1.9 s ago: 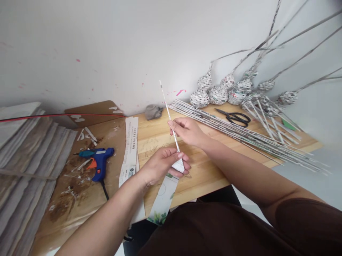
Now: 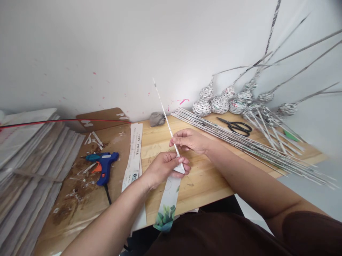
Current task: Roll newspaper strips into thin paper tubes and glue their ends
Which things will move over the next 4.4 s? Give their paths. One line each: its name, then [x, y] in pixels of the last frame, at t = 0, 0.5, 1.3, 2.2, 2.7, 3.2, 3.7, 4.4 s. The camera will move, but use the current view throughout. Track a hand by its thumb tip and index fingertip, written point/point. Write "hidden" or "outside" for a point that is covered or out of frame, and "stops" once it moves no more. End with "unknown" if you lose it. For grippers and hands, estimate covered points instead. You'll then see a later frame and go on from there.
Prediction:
partly rolled newspaper tube with green-printed strip: [177, 151] [177, 151] [172, 147] [171, 147] [174, 149] stops
left hand: [185, 158]/[189, 163] [185, 157]/[189, 162] [180, 152]/[185, 157] [179, 152]/[183, 156] [182, 155]/[186, 159] stops
right hand: [172, 141]/[172, 146] [173, 145]/[173, 148] [156, 119]/[157, 118] [168, 141]/[163, 146] [169, 140]/[168, 144] [172, 136]/[170, 141] [172, 136]/[170, 140] [172, 142]/[175, 144]

